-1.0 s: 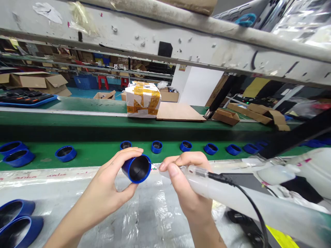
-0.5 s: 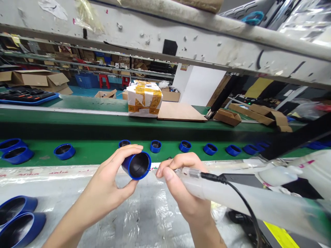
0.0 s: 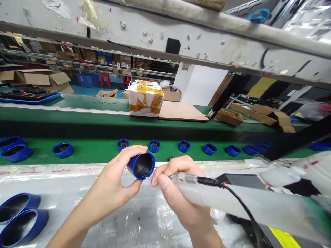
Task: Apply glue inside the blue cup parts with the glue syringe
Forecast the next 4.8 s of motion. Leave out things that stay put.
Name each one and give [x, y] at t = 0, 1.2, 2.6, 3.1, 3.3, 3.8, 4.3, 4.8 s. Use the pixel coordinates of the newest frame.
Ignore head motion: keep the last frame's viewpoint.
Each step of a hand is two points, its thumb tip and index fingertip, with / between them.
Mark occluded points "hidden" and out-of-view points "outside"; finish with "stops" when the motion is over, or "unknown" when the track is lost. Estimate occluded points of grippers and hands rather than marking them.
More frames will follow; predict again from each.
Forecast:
glue syringe: [243, 199] [252, 190] [249, 188] [254, 182] [264, 179] [243, 176] [246, 184] [252, 187]
blue cup part: [142, 165] [156, 176] [147, 169] [142, 164] [95, 141] [88, 145] [67, 155] [67, 155]
blue cup part: [123, 145] [123, 145] [123, 145] [123, 145] [123, 145] [123, 145] [153, 168] [155, 173]
left hand: [136, 175]/[146, 153] [147, 186]/[158, 162] [139, 177]/[148, 155] [138, 170]/[142, 148] [105, 142]/[90, 132] [103, 149]/[105, 151] [154, 177]/[156, 156] [151, 180]/[156, 159]
right hand: [156, 177]/[162, 180] [170, 162]/[181, 166] [158, 177]/[164, 180] [165, 165]/[176, 165] [184, 153]/[194, 151] [167, 155]/[174, 155] [170, 160]/[182, 159] [168, 158]/[179, 159]

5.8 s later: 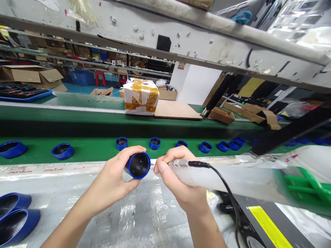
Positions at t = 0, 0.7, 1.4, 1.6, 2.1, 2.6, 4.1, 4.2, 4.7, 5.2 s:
glue syringe: [235, 179] [227, 178] [228, 175] [230, 173] [235, 170] [237, 175] [227, 169] [227, 163] [242, 159] [226, 157]
blue cup part: [139, 165] [137, 165] [145, 170] [149, 171] [152, 173] [152, 173] [148, 166] [147, 165] [82, 141] [79, 149]
blue cup part: [122, 143] [122, 143] [122, 143] [122, 143] [122, 143] [122, 143] [122, 143] [122, 143] [122, 143] [110, 138]
left hand: [136, 171]/[144, 152] [137, 172]/[145, 153] [145, 181]/[153, 161] [145, 181]/[155, 162] [148, 185]/[155, 163] [149, 185]/[155, 163] [140, 176]/[148, 155] [139, 176]/[147, 155] [90, 140]/[74, 134] [111, 147]/[111, 148]
right hand: [155, 162]/[161, 167] [147, 168]/[155, 172] [147, 167]/[155, 168] [150, 164]/[160, 165] [157, 157]/[170, 157] [158, 159]/[169, 158] [149, 170]/[157, 173] [151, 165]/[159, 166] [180, 144]/[184, 141] [171, 145]/[174, 143]

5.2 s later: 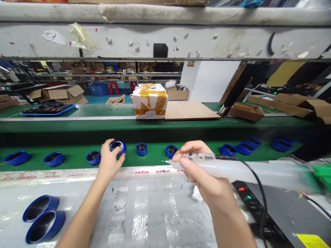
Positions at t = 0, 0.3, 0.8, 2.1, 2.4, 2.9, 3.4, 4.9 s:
glue syringe: [248, 172] [257, 181] [258, 194] [265, 205] [255, 199] [250, 198] [247, 198] [270, 197]
blue cup part: [118, 147] [144, 171] [148, 182] hidden hidden hidden hidden [154, 195]
left hand: [123, 153]/[123, 155] [144, 177]/[151, 156] [146, 188]/[159, 164] [140, 185]/[155, 160] [139, 184]/[154, 160] [139, 184]/[154, 160] [144, 185]/[157, 163] [143, 196]/[165, 171]
right hand: [179, 155]/[182, 152] [185, 158]/[192, 158] [175, 164]/[186, 163] [170, 169]/[178, 170] [166, 174]/[172, 175] [159, 180]/[165, 181] [154, 182]/[162, 182] [175, 166]/[190, 166]

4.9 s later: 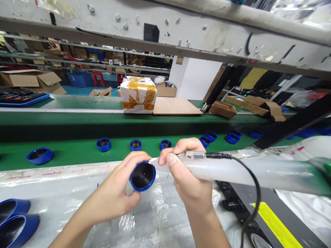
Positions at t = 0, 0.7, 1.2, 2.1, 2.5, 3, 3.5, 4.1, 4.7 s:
glue syringe: [241, 172] [243, 159] [223, 155] [229, 177] [235, 176] [233, 183] [227, 180] [220, 178] [222, 178]
blue cup part: [143, 176] [80, 149] [44, 153] stops
blue cup part: [103, 145] [103, 145] [114, 144] [141, 170] [141, 169] [136, 165] [130, 164] stops
left hand: [130, 187]/[152, 162] [89, 147]/[78, 142] [117, 151]/[115, 149] [133, 182]/[151, 156] [131, 181]/[150, 157] [126, 178]/[145, 154] [125, 175]/[142, 151] stops
right hand: [163, 154]/[177, 152] [184, 139]/[192, 142] [170, 140]/[176, 142] [154, 157]/[165, 156] [158, 154]/[169, 154] [157, 157]/[166, 156] [152, 163]/[157, 162] [144, 169]/[150, 169] [146, 168]/[153, 169]

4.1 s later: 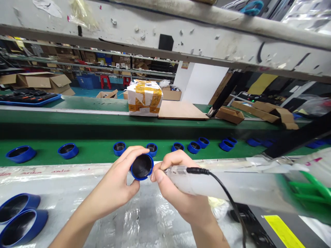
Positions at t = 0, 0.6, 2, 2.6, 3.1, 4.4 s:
glue syringe: [233, 185] [235, 186] [239, 183] [244, 186] [249, 176] [244, 182]
blue cup part: [142, 166] [142, 166] [152, 179] [153, 178] [102, 140] [88, 148]
blue cup part: [119, 148] [119, 148] [119, 148] [119, 148] hidden [150, 174]
left hand: [132, 177]/[151, 153] [132, 178]/[150, 154] [139, 191]/[165, 164] [139, 191]/[163, 164] [110, 143]/[93, 133] [143, 185]/[156, 160]
right hand: [153, 172]/[159, 172] [155, 171]/[162, 172] [156, 169]/[166, 168] [161, 163]/[172, 162] [186, 150]/[194, 149] [165, 158]/[176, 158]

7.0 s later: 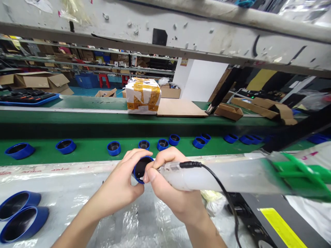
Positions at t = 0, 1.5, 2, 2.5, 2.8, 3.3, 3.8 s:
glue syringe: [228, 176] [246, 170] [241, 163] [235, 161] [250, 182] [246, 192] [248, 195]
blue cup part: [144, 169] [150, 173] [85, 150] [77, 150] stops
blue cup part: [114, 148] [114, 148] [114, 148] [126, 146] [140, 156] [144, 171] [146, 170]
left hand: [140, 181]/[153, 159] [141, 187]/[155, 160] [94, 150]/[86, 141] [127, 155]/[124, 158] [136, 164]/[139, 140] [137, 178]/[152, 155] [134, 176]/[149, 156]
right hand: [147, 170]/[151, 172] [167, 153]/[177, 150] [182, 140]/[188, 139] [181, 140]/[186, 140] [170, 154]/[183, 154] [169, 155]/[179, 157] [164, 159]/[177, 159]

